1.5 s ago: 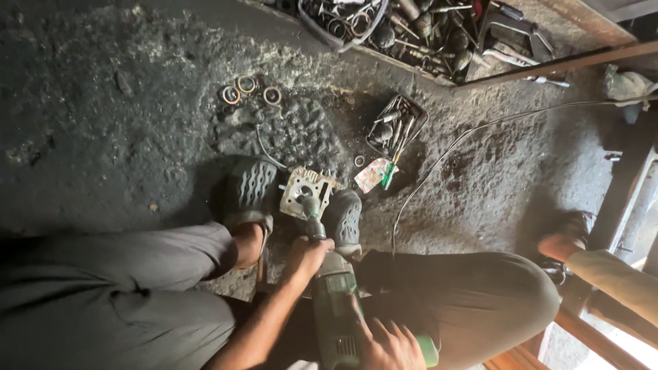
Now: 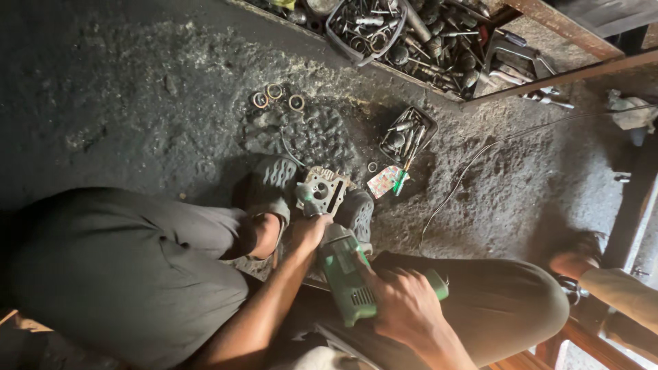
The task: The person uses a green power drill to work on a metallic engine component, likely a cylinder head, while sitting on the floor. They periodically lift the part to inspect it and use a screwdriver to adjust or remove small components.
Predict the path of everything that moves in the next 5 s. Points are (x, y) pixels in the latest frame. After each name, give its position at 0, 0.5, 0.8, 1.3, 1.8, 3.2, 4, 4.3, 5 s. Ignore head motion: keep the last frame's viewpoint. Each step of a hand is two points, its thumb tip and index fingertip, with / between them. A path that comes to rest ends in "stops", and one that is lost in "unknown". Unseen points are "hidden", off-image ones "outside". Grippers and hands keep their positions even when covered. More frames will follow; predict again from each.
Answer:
green power drill: (347, 269) (374, 224) (394, 228) (386, 222) (382, 222) (390, 253) (382, 265) (384, 260) (380, 253)
left hand: (328, 218)/(321, 228) (351, 187)/(352, 191) (361, 192)/(361, 197) (353, 187)/(350, 190) (353, 184)/(355, 187) (360, 208)/(366, 215) (347, 221)/(350, 225) (354, 212)/(358, 218) (348, 205)/(352, 210)
right hand: (376, 314)/(353, 250) (403, 269)/(392, 211) (422, 262)/(407, 210) (407, 260)/(397, 204) (412, 259)/(398, 204) (443, 295)/(413, 235) (436, 302)/(406, 247) (434, 302)/(414, 248) (430, 294)/(403, 239)

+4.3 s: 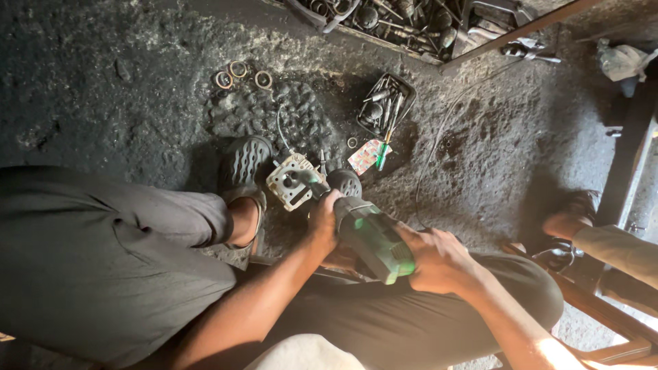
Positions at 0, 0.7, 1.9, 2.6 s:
green power drill: (369, 236) (364, 230) (370, 229) (358, 220)
left hand: (337, 190)/(342, 196) (329, 185)/(335, 189) (336, 183)/(342, 190) (317, 174)/(324, 181)
right hand: (421, 274)/(398, 221) (416, 266)/(387, 213) (421, 265)/(395, 212) (399, 251)/(368, 194)

